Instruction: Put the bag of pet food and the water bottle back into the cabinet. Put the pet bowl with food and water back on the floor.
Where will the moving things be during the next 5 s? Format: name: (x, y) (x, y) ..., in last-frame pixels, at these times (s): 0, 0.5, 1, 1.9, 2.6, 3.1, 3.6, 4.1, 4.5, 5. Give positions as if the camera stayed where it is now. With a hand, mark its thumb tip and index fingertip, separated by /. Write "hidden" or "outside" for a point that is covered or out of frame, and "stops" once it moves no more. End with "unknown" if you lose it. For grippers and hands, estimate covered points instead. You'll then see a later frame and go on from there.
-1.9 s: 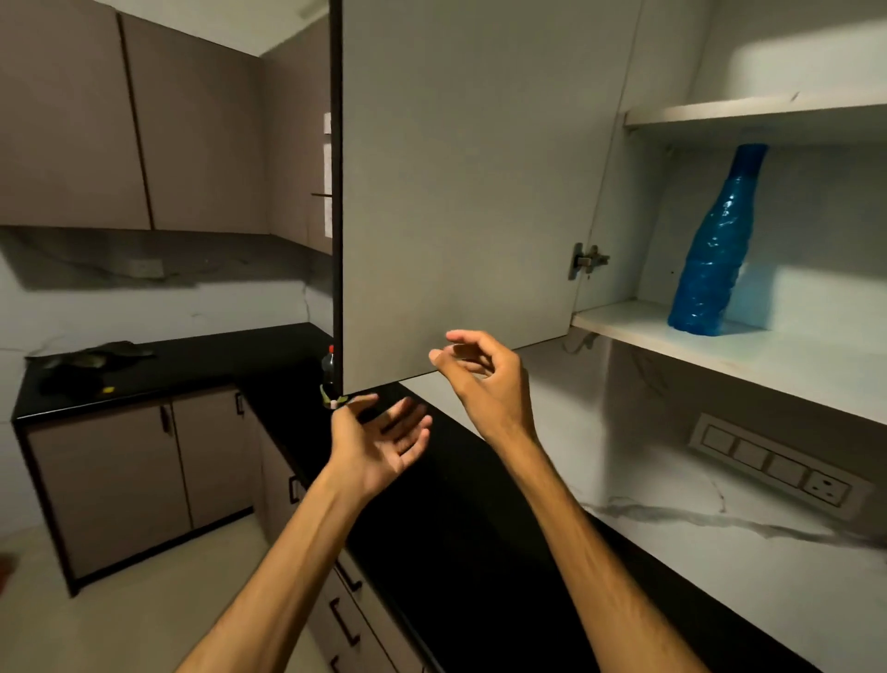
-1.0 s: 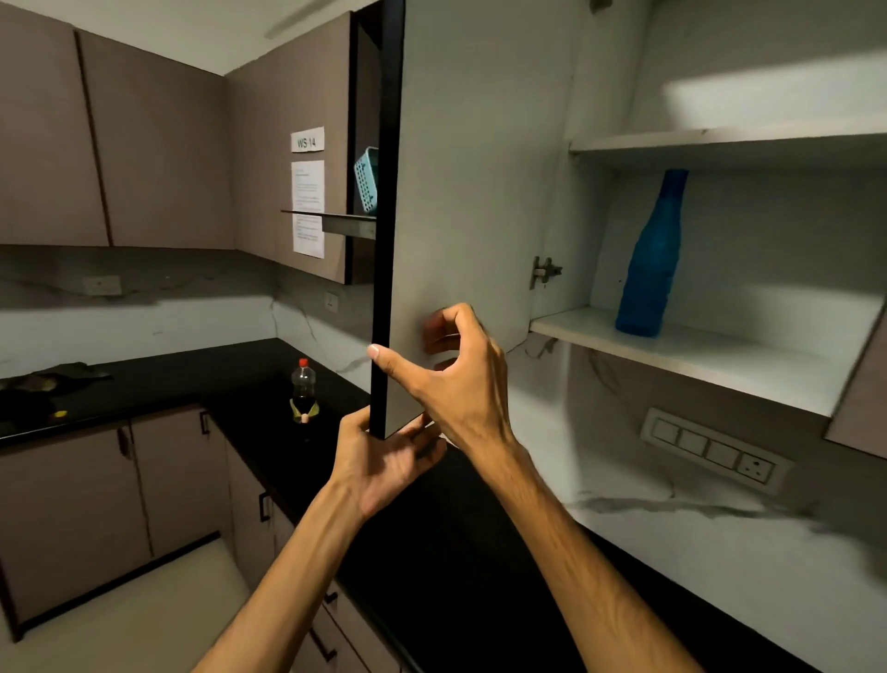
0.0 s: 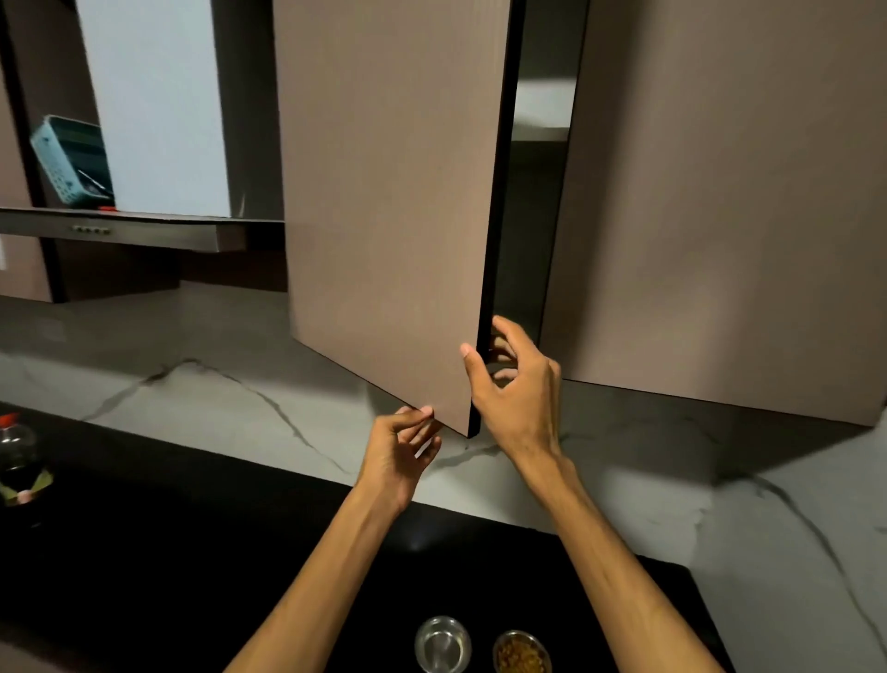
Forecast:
taupe cabinet door: (392, 187) (414, 199) (414, 211) (409, 229) (430, 328) (430, 328) (430, 328) hidden hidden hidden
left hand: (434, 418)/(425, 413) (482, 393)/(476, 388) (495, 370)/(482, 371) (498, 366)/(485, 369) (489, 446)/(495, 446) (477, 533)/(483, 531) (433, 613)/(433, 610) (424, 647)/(423, 649) stops
right hand: (467, 344)/(491, 313) (518, 326)/(530, 279) (527, 315)/(539, 274) (528, 320)/(540, 280) (535, 447)/(538, 439) (531, 555)/(530, 549) (549, 668)/(559, 658) outside outside outside

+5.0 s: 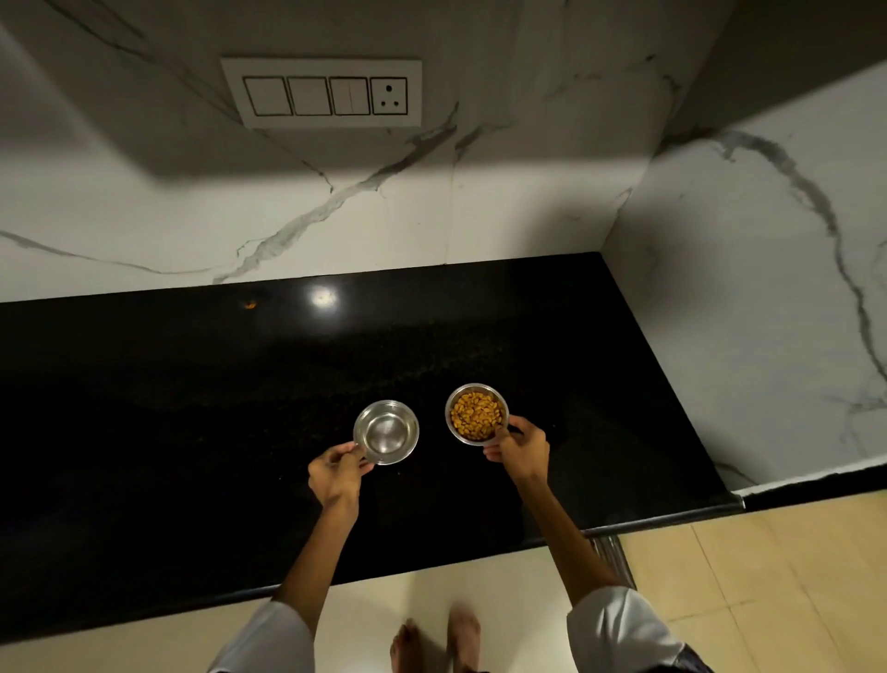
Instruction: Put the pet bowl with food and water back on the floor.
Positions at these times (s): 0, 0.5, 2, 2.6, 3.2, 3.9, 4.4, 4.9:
steel water bowl: (387, 432) (415, 440) (786, 629) outside outside (813, 650) (739, 636) (713, 628)
steel bowl of pet food: (477, 413) (514, 439) outside outside outside outside outside outside
left hand: (360, 448)/(358, 445) (385, 449)/(382, 444) (706, 593)/(699, 581) (840, 649)/(838, 638) (854, 621)/(844, 608) (769, 623)/(765, 615) (706, 615)/(705, 609) (682, 611)/(685, 607)
right hand: (500, 433)/(497, 425) (534, 452)/(533, 446) outside outside outside outside outside outside

